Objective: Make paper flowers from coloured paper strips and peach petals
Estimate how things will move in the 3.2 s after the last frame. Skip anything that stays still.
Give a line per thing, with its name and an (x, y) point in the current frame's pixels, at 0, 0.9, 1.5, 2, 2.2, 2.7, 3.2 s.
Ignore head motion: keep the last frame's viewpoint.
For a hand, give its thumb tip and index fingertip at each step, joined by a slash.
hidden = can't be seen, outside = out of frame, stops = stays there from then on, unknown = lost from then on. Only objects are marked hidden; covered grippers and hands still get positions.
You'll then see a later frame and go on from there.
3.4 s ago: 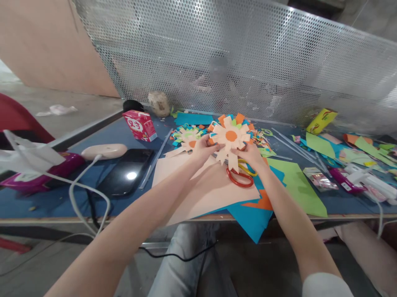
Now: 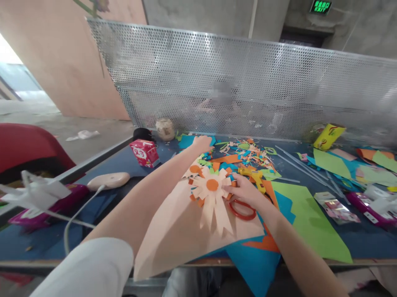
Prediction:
peach paper flower with ribbon tails and orange-blue backing: (212, 189) (207, 194) (208, 193) (209, 191) (209, 192) (207, 200) (208, 203)
blue paper pieces: (189, 141) (189, 141) (194, 140) (195, 140) (211, 125) (203, 104) hidden
left hand: (212, 148)/(211, 144) (215, 147)/(213, 144) (215, 145)/(213, 141) (210, 135)/(212, 135) (202, 123)/(204, 122) (188, 103)/(188, 105) (224, 154)/(229, 154)
right hand: (222, 187)/(226, 184) (221, 196)/(228, 196) (220, 196)/(229, 197) (220, 195)/(227, 197) (219, 194)/(226, 195) (219, 196)/(228, 197) (276, 169)/(242, 153)

